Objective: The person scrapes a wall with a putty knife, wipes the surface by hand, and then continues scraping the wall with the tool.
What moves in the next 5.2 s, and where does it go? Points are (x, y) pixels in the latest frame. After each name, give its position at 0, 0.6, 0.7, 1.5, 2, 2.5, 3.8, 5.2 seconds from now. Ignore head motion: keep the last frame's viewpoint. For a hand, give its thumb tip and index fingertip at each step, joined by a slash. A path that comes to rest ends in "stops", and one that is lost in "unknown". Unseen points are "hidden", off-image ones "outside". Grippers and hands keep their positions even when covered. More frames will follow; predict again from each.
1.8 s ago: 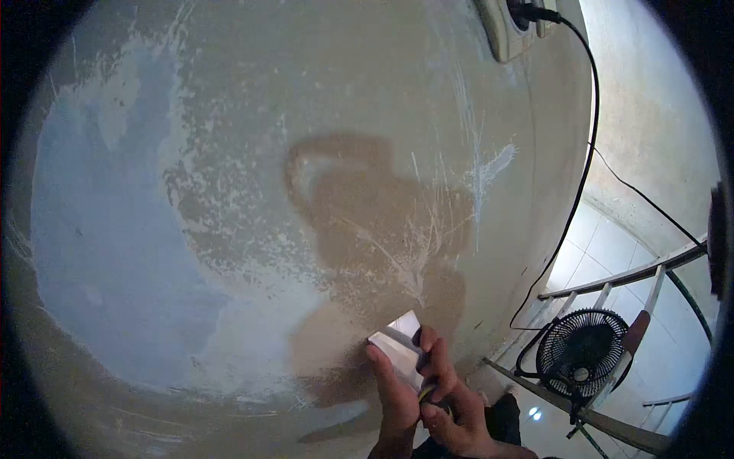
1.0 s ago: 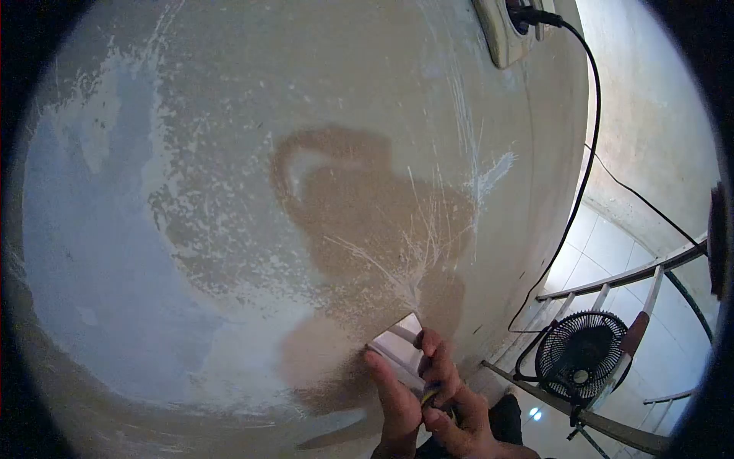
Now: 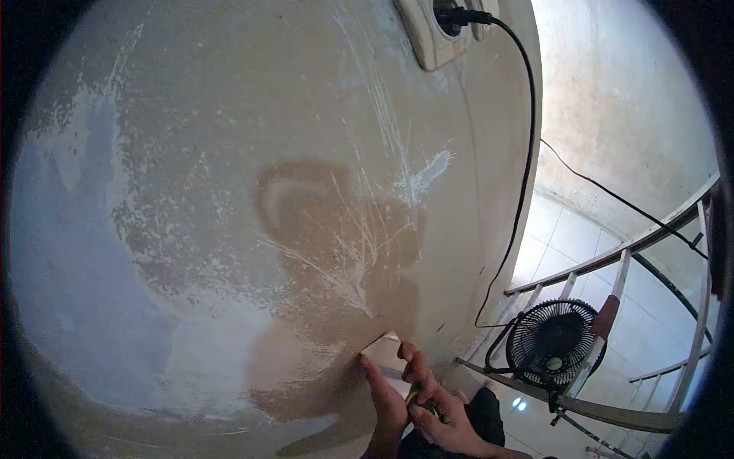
putty knife with gray and yellow handle: (401, 381) (405, 398) (409, 400) (488, 373) (490, 346) (502, 322) (476, 360) (397, 363)
left hand: (357, 359)/(410, 363) (357, 375)/(418, 368) (357, 377)/(420, 362) (448, 376)/(461, 331) (456, 346)/(433, 303) (443, 301)/(387, 276) (445, 363)/(445, 339) (369, 342)/(417, 343)
right hand: (418, 409)/(418, 405) (427, 417)/(421, 396) (429, 421)/(424, 405) (497, 401)/(490, 374) (503, 374)/(497, 344) (510, 352)/(504, 328) (485, 386)/(492, 340) (406, 395)/(398, 404)

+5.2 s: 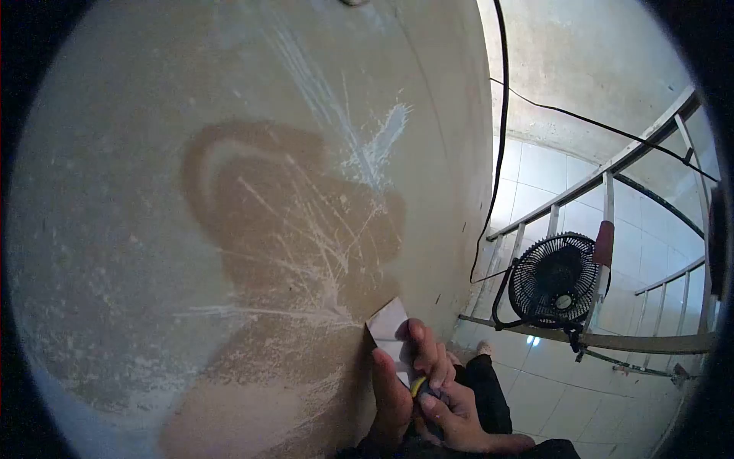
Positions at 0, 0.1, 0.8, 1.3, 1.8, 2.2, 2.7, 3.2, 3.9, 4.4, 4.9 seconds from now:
right hand: (427, 397)/(420, 406) (425, 397)/(421, 404) (433, 397)/(429, 407) (435, 395)/(435, 406) (436, 396)/(431, 410) (437, 395)/(429, 404) (433, 399)/(422, 397) (435, 398)/(423, 399) (436, 397)/(427, 399) (435, 399)/(424, 398) (434, 395)/(423, 391)

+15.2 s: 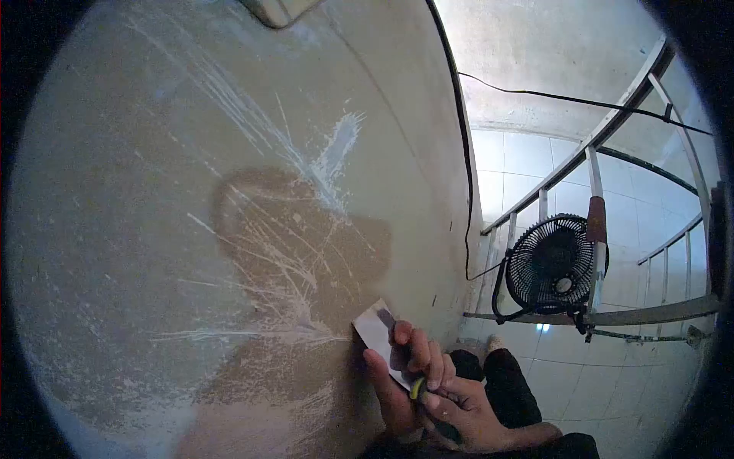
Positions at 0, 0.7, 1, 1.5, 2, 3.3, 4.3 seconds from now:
putty knife with gray and yellow handle: (401, 369) (400, 374) (402, 368) (402, 376) (403, 378) (458, 376) (556, 436)
left hand: (357, 357)/(405, 344) (353, 359)/(404, 345) (356, 356)/(406, 343) (356, 362)/(405, 348) (357, 364)/(406, 350) (395, 362)/(415, 314) (449, 422)/(455, 424)
right hand: (433, 395)/(432, 410) (430, 399)/(434, 415) (434, 400)/(434, 413) (432, 403)/(430, 411) (434, 404)/(429, 412) (478, 402)/(469, 364) (568, 449)/(561, 427)

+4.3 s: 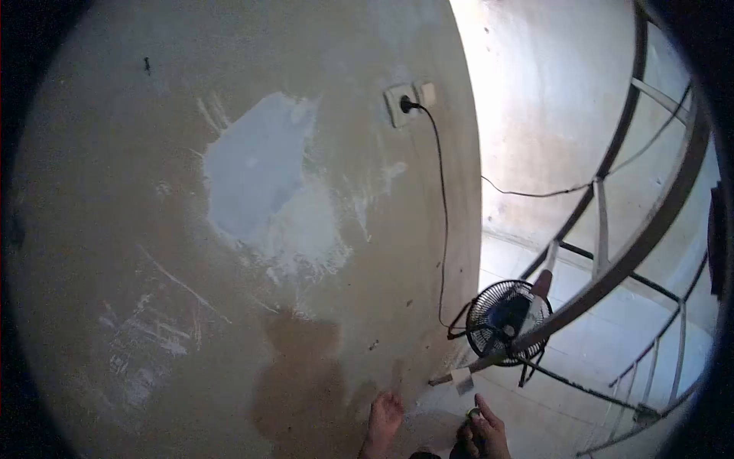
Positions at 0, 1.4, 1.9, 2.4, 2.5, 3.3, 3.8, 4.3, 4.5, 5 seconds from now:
putty knife with gray and yellow handle: (469, 399) (503, 343) (444, 298) (396, 279) (391, 273) (386, 271) (386, 264) stops
left hand: (385, 394)/(390, 396) outside (411, 303)/(398, 292) (367, 254)/(391, 249) (366, 246)/(390, 243) (377, 237)/(394, 250) stops
right hand: (478, 412)/(475, 399) (519, 348)/(508, 334) (457, 307)/(452, 291) (405, 295)/(407, 276) (401, 292)/(401, 277) (393, 301)/(390, 294) (396, 293)/(394, 277) stops

